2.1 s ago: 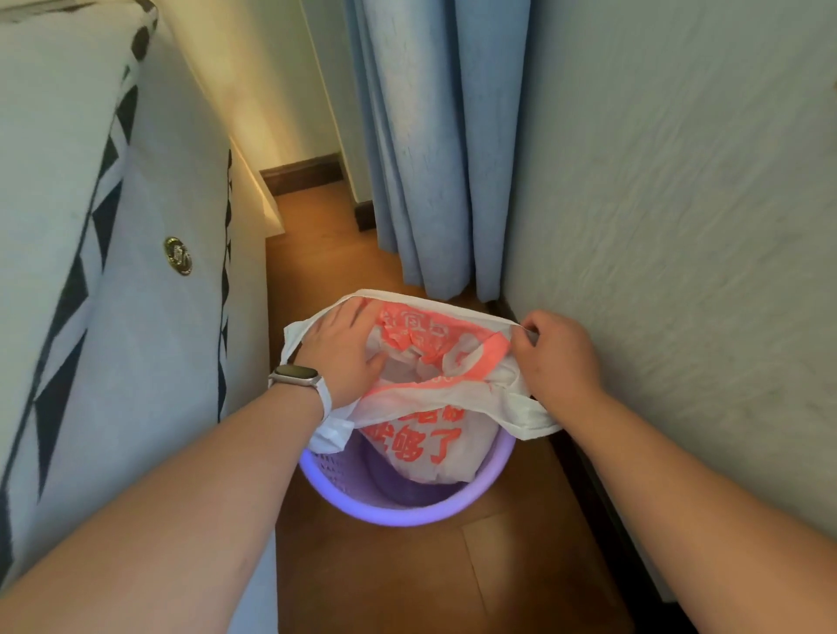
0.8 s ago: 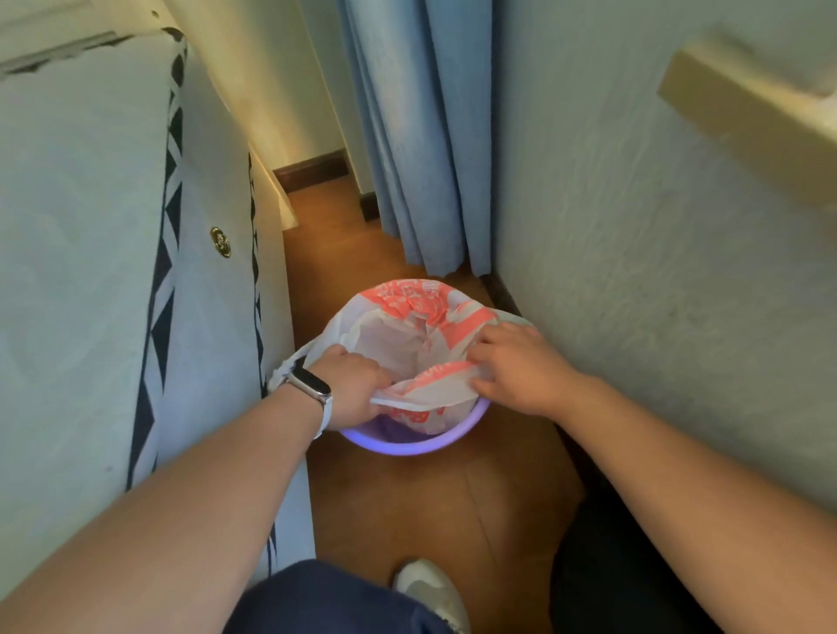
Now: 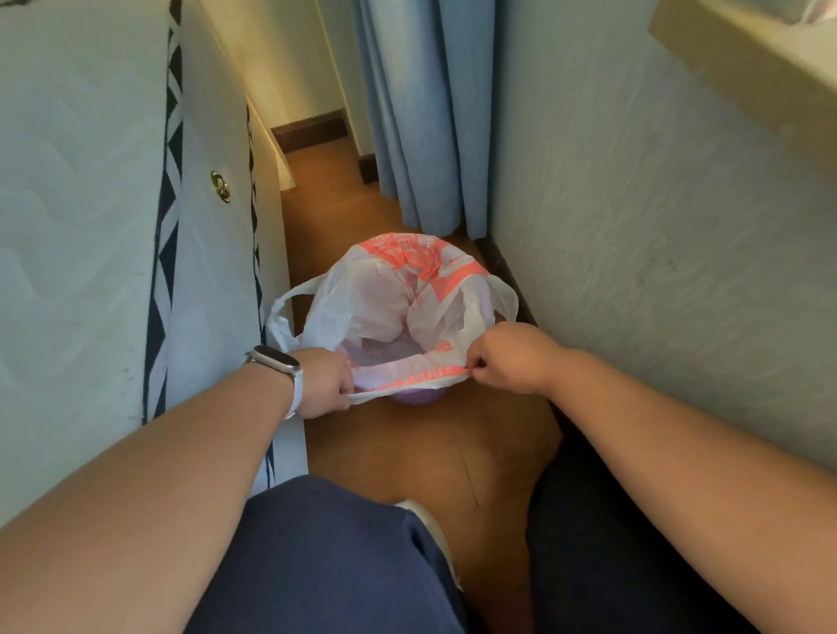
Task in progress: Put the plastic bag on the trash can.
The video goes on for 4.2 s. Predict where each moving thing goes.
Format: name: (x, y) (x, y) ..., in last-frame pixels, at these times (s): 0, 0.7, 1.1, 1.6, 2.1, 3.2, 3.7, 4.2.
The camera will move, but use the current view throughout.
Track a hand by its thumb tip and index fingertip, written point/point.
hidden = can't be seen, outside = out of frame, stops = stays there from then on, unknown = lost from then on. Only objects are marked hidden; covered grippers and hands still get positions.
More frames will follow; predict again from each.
white plastic bag with red print: (405, 318) (406, 310) (400, 309) (406, 310) (410, 314) (391, 295) (430, 277) (403, 248)
purple perforated trash can: (413, 366) (413, 366) (413, 366) (406, 328) (409, 330) (392, 317) (413, 353) (392, 337)
left hand: (353, 396)/(339, 406) (364, 350)/(345, 367) (364, 310)/(351, 270) (345, 310)/(330, 268) (329, 305)/(325, 267) (450, 338)/(449, 326) (421, 256)/(418, 256) (380, 214)/(386, 215)
right hand: (468, 370)/(471, 378) (463, 338)/(477, 353) (446, 303)/(457, 252) (482, 267)/(477, 267) (492, 285)/(499, 302) (476, 314)/(464, 291) (458, 256)/(454, 248) (428, 218)/(427, 202)

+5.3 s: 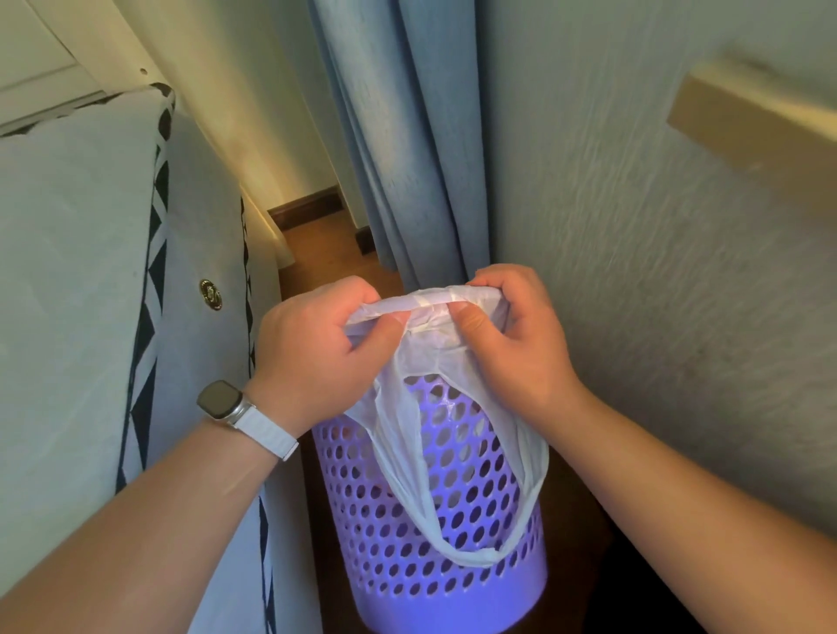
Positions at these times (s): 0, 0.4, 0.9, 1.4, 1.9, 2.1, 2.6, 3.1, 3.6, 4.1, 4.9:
white plastic bag with red print: (429, 350) (434, 338) (424, 341) (432, 348) (425, 341) (430, 337) (418, 338) (415, 328) (415, 315) (423, 304) (415, 295)
purple perforated trash can: (434, 477) (428, 434) (415, 456) (415, 443) (419, 457) (431, 450) (420, 445) (431, 439) (414, 435) (429, 430) (404, 429)
left hand: (395, 304)/(375, 325) (420, 308)/(409, 286) (386, 287)/(388, 297) (418, 300)/(423, 292) (390, 287)/(393, 301) (397, 286)/(397, 294) (404, 292)/(405, 289) (385, 281)/(383, 290) (398, 289)/(397, 293) (386, 280)/(388, 284) (376, 287)/(384, 292)
right hand: (458, 299)/(468, 290) (446, 301)/(461, 291) (463, 291)/(464, 273) (434, 297)/(453, 290) (461, 292)/(463, 283) (465, 286)/(475, 287) (439, 294)/(457, 273) (470, 280)/(478, 285) (438, 297)/(446, 279) (470, 280)/(478, 283) (449, 300)/(453, 278)

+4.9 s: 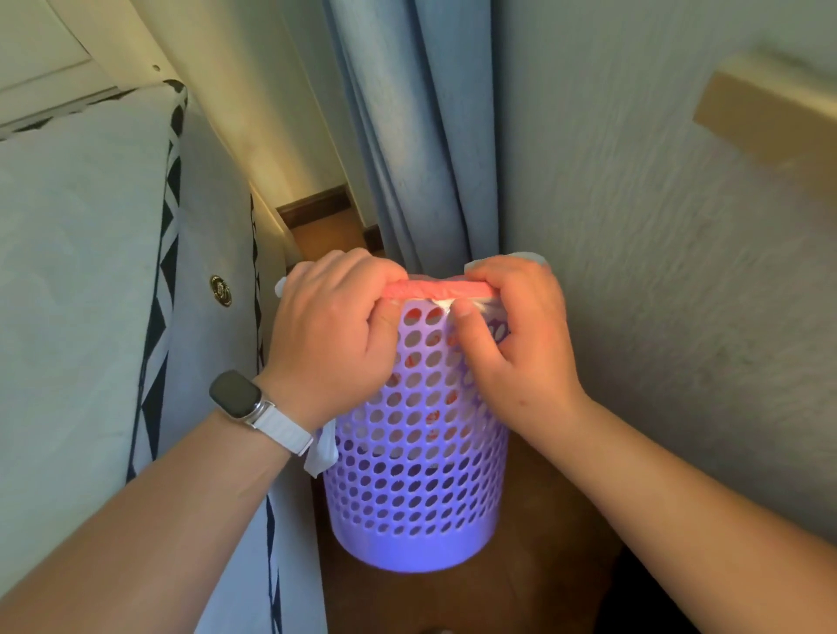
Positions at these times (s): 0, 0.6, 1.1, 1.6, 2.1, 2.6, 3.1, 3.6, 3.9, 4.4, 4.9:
white plastic bag with red print: (429, 293) (451, 299) (448, 289) (458, 294) (446, 299) (459, 297) (451, 297) (465, 294) (438, 315) (441, 312) (451, 306)
purple perforated trash can: (416, 429) (438, 433) (438, 427) (448, 440) (424, 430) (441, 425) (435, 427) (444, 428) (423, 435) (420, 430) (437, 432)
left hand: (390, 285)/(397, 290) (438, 300)/(440, 286) (393, 286)/(396, 298) (439, 302)/(442, 280) (404, 290)/(402, 299) (445, 305)/(442, 295) (403, 288)/(398, 301) (444, 306)/(449, 258) (408, 304)/(419, 302) (392, 285)/(404, 291) (440, 313)/(449, 273)
right hand: (463, 298)/(467, 277) (459, 298)/(467, 289) (488, 291)/(488, 268) (463, 296)/(468, 281) (474, 297)/(480, 285) (463, 294)/(479, 303) (486, 294)/(491, 278) (467, 291)/(486, 288) (445, 309)/(458, 289) (480, 292)/(483, 286) (463, 299)/(475, 291)

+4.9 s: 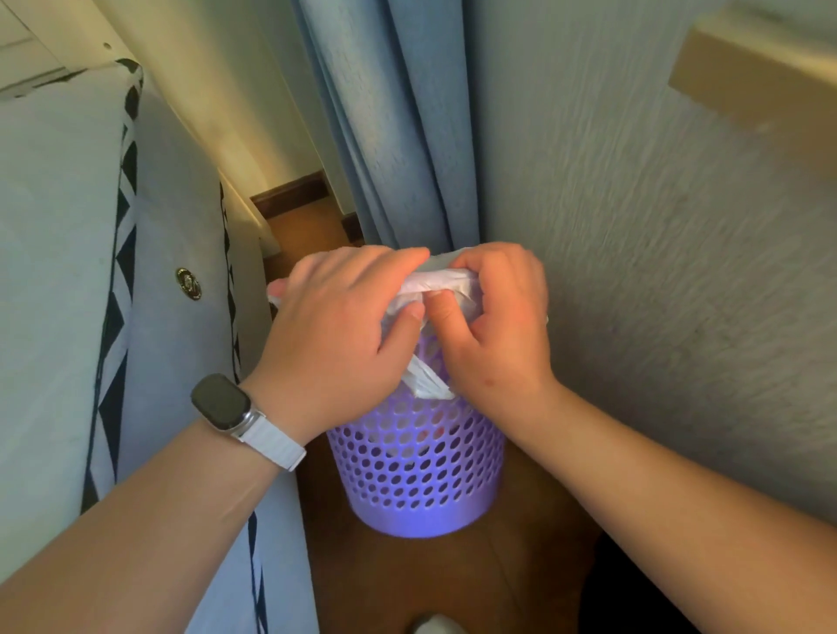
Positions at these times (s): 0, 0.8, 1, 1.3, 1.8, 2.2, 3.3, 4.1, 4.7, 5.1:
purple perforated trash can: (416, 421) (437, 421) (427, 420) (413, 424) (419, 424) (425, 419) (421, 429) (419, 420) (431, 423) (413, 409)
left hand: (414, 298)/(423, 256) (393, 281)/(396, 277) (418, 288)/(408, 259) (405, 282)/(396, 283) (381, 273)/(368, 284) (423, 286)/(415, 259) (402, 289)/(399, 280) (386, 287)/(392, 286) (419, 292)/(423, 271) (381, 287)/(387, 280)
right hand: (438, 283)/(451, 275) (468, 264)/(477, 259) (453, 266)/(469, 259) (433, 281)/(446, 266) (454, 269)/(461, 258) (441, 276)/(453, 270) (454, 285)/(457, 280) (452, 285)/(449, 258) (435, 282)/(442, 280) (455, 291)/(456, 253)

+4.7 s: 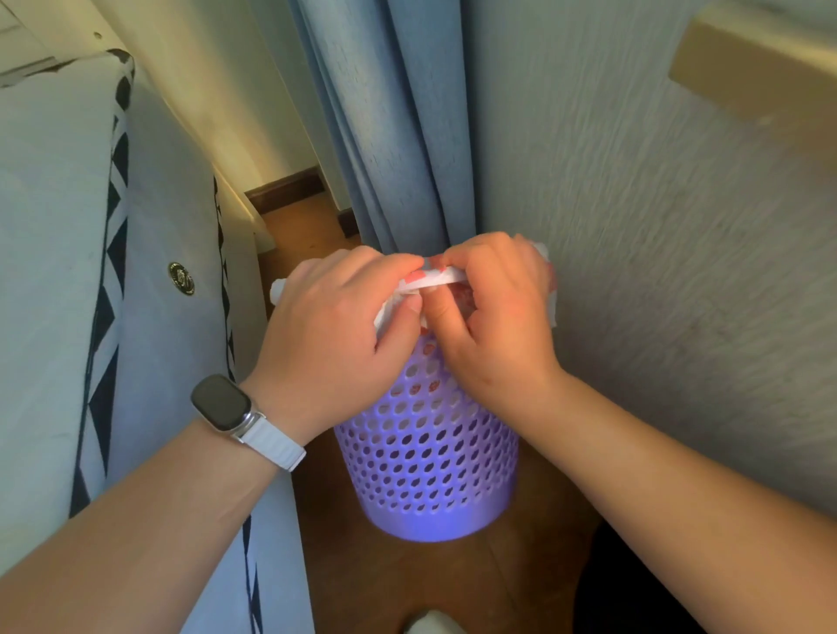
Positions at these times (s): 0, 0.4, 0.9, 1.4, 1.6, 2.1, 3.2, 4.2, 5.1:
white plastic bag with red print: (422, 288) (417, 293) (428, 298) (415, 299) (425, 298) (421, 304) (421, 306) (428, 309) (437, 313)
purple perforated trash can: (426, 418) (409, 404) (444, 418) (423, 410) (429, 409) (427, 420) (426, 419) (433, 422) (448, 416)
left hand: (415, 286)/(419, 265) (377, 281)/(382, 274) (414, 296)/(418, 273) (385, 285)/(389, 276) (387, 286)/(389, 278) (404, 285)/(402, 280) (397, 287)/(399, 281) (407, 286)/(404, 277) (426, 290)/(416, 273)
right hand: (431, 276)/(439, 274) (451, 285)/(452, 247) (441, 274)/(449, 273) (449, 279)/(451, 246) (466, 266)/(464, 254) (428, 281)/(427, 268) (431, 289)/(446, 257) (432, 281)/(445, 269) (449, 277)/(479, 273)

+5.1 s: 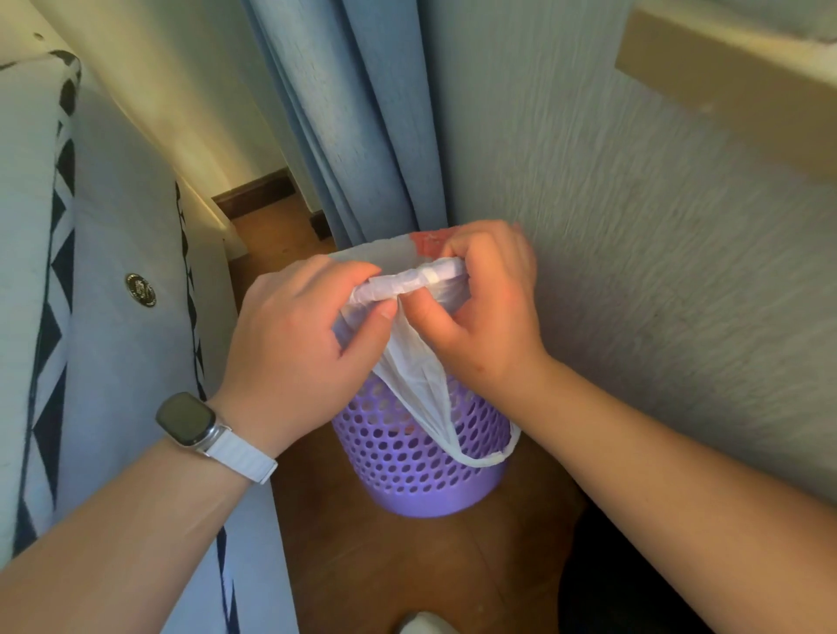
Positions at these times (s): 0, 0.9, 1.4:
white plastic bag with red print: (403, 314) (385, 319) (380, 327)
purple perforated trash can: (418, 418) (392, 393) (391, 367)
left hand: (388, 292)/(379, 275) (360, 339)/(362, 342) (364, 388)/(373, 380)
right hand: (413, 276)/(445, 272) (420, 335)/(423, 336) (413, 384)/(412, 379)

